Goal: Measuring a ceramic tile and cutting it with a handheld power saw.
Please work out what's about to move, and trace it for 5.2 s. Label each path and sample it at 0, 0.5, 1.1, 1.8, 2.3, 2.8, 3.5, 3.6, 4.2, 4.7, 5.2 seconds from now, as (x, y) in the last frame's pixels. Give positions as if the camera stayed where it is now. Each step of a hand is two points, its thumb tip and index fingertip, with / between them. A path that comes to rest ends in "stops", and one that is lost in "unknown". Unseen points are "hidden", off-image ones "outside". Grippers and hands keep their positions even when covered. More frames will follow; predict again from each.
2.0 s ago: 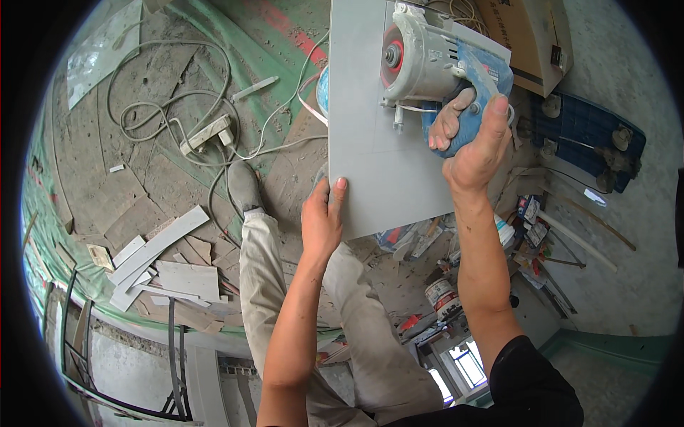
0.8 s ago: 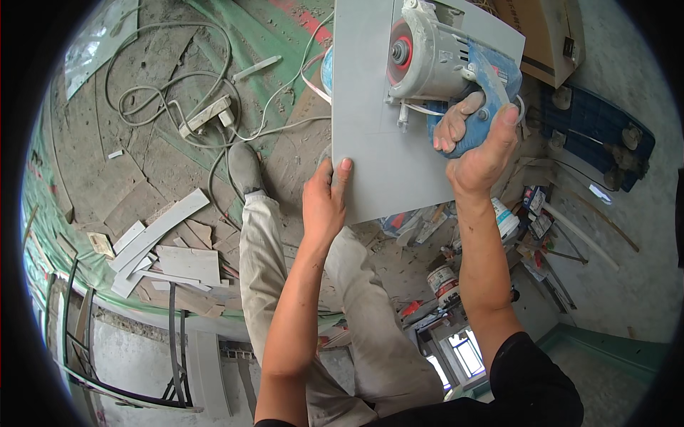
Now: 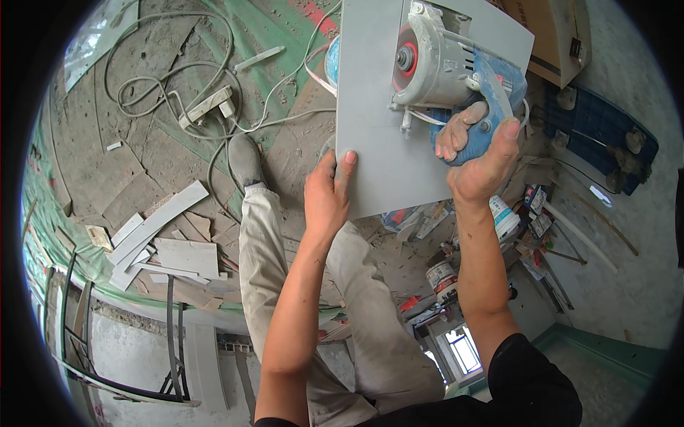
blue and silver handheld power saw: (454, 72) (451, 83) (450, 94) (449, 101) (448, 109) (444, 115) (443, 118) (441, 119) (525, 195) (532, 234) (514, 244)
large light gray ceramic tile: (400, 109) (399, 107) (398, 110) (399, 114) (398, 108) (398, 110) (399, 110) (397, 110) (415, 91) (396, 92) (426, 103)
left hand: (353, 152)/(341, 173) (353, 151)/(342, 170) (355, 151)/(343, 172) (355, 151)/(345, 168) (354, 151)/(340, 173) (354, 152)/(337, 175) (356, 154)/(338, 176) (356, 152)/(339, 175) (353, 219)/(344, 212) (372, 191)/(350, 190) (338, 110)/(300, 85)
right hand: (523, 124)/(469, 119) (526, 140)/(467, 129) (522, 152)/(465, 142) (512, 162)/(460, 147) (508, 170)/(458, 155) (503, 178)/(454, 160) (500, 184)/(451, 164) (500, 184)/(450, 162) (575, 264)/(530, 232) (560, 279)/(536, 263) (546, 277)/(521, 267)

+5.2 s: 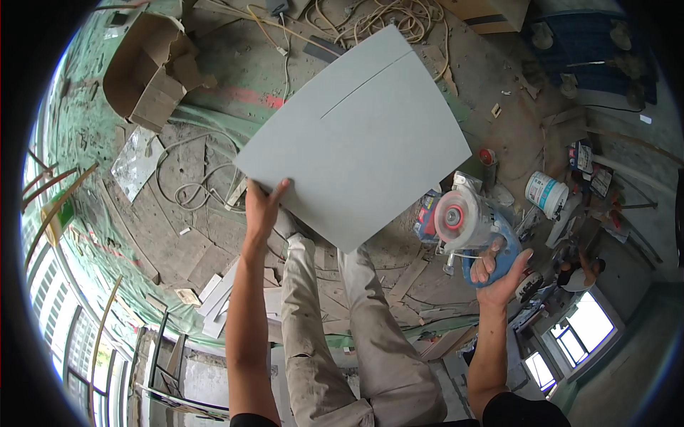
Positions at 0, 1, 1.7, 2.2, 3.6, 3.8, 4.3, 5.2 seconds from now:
blue and silver handheld power saw: (477, 226) (403, 152) (365, 156) (382, 149) (328, 108) stops
large light gray ceramic tile: (355, 139) (334, 155) (327, 154) (322, 143) (312, 138) stops
left hand: (285, 180)/(265, 172) (290, 197)/(289, 191) (306, 221)/(308, 218) (290, 198)/(296, 197) (287, 197)/(290, 193) stops
right hand: (533, 250)/(494, 247) (490, 151)/(440, 169) (423, 158)/(396, 170) (445, 154)/(414, 162) (363, 100)/(360, 117) (363, 100)/(361, 116) (360, 98)/(360, 114) (357, 94)/(358, 113)

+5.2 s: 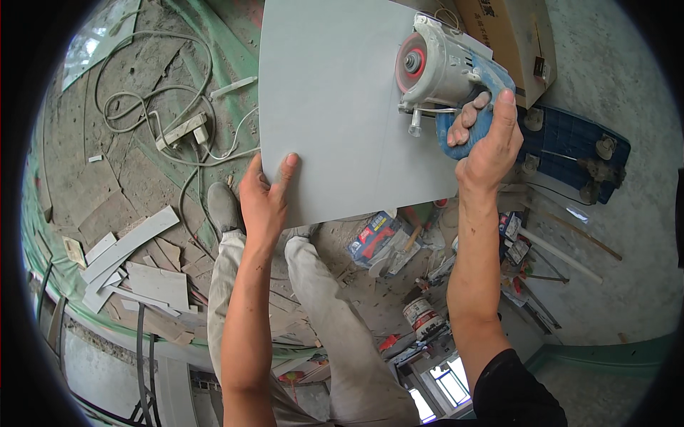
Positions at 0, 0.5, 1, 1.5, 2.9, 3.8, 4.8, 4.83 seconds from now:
blue and silver handheld power saw: (452, 75) (452, 73) (451, 70) (451, 75) (447, 77) (445, 79) (443, 101) (443, 102)

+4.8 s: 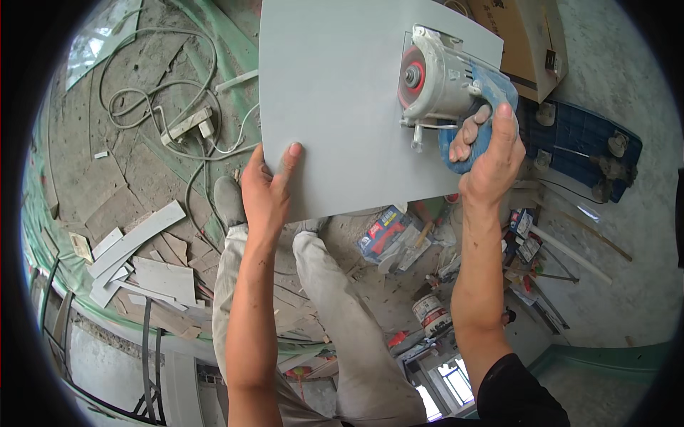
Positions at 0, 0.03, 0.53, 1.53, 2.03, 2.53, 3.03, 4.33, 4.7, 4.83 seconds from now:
blue and silver handheld power saw: (453, 89) (453, 89) (451, 100) (446, 122) (446, 132) (444, 143) (441, 152) (435, 174) (434, 180) (433, 181)
large light gray ceramic tile: (366, 91) (365, 92) (363, 93) (362, 97) (362, 99) (362, 99) (362, 101) stops
right hand: (510, 107)/(480, 117) (511, 109)/(479, 119) (506, 121)/(475, 129) (495, 145)/(468, 155) (493, 158)/(466, 165) (489, 169)/(464, 176) (484, 178)/(460, 182) (474, 206)/(451, 210) (471, 212)/(448, 216) (470, 212)/(447, 217)

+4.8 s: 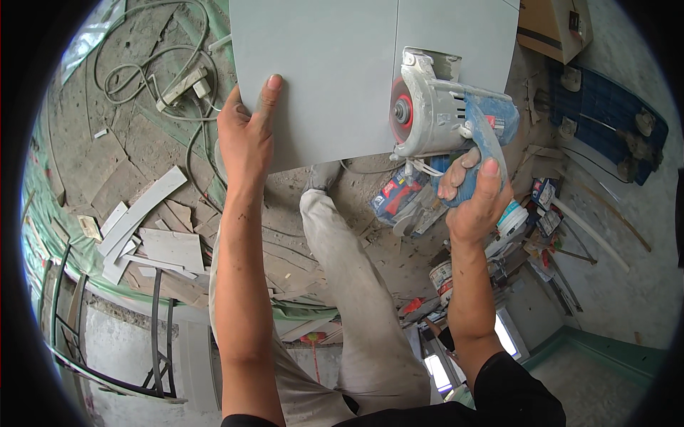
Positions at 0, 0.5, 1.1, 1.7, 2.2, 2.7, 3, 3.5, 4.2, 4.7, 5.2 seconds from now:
blue and silver handheld power saw: (447, 120) (445, 129) (444, 138) (441, 146) (440, 149) (439, 153) (439, 153) (439, 162) (444, 263) (422, 216) (402, 206)
large light gray ceramic tile: (357, 39) (358, 41) (358, 39) (356, 46) (357, 47) (356, 47) (356, 48) (359, 44) (380, 45) (342, 21) outside
left hand: (279, 76)/(272, 88) (280, 74)/(273, 87) (279, 73)/(272, 84) (278, 74)/(273, 84) (280, 75)/(273, 85) (279, 74)/(274, 84) (280, 75)/(274, 84) (279, 75)/(271, 88) (286, 85)/(265, 90) (242, 78)/(231, 89) (214, 67)/(204, 71)
right hand: (494, 159)/(466, 165) (488, 173)/(463, 176) (483, 185)/(460, 188) (482, 189)/(457, 193) (478, 192)/(455, 196) (478, 197)/(455, 199) (477, 197)/(454, 197) (477, 212)/(450, 203) (492, 284)/(471, 280) (457, 235)/(447, 231) (425, 226)/(427, 219)

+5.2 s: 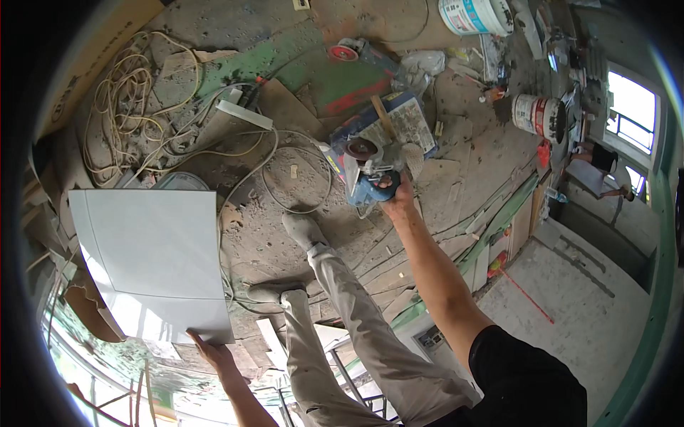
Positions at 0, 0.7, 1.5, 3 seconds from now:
blue and silver handheld power saw: (369, 173) (374, 160) (362, 167) (362, 167)
large light gray ceramic tile: (152, 262) (153, 264) (149, 263) (242, 373)
left hand: (186, 333)/(191, 322) (186, 336)/(190, 324) (174, 328)/(185, 320) (267, 392)/(277, 376)
right hand: (401, 164)/(389, 164) (409, 155)/(402, 159) (177, 207)/(202, 178) (178, 211)/(202, 187)

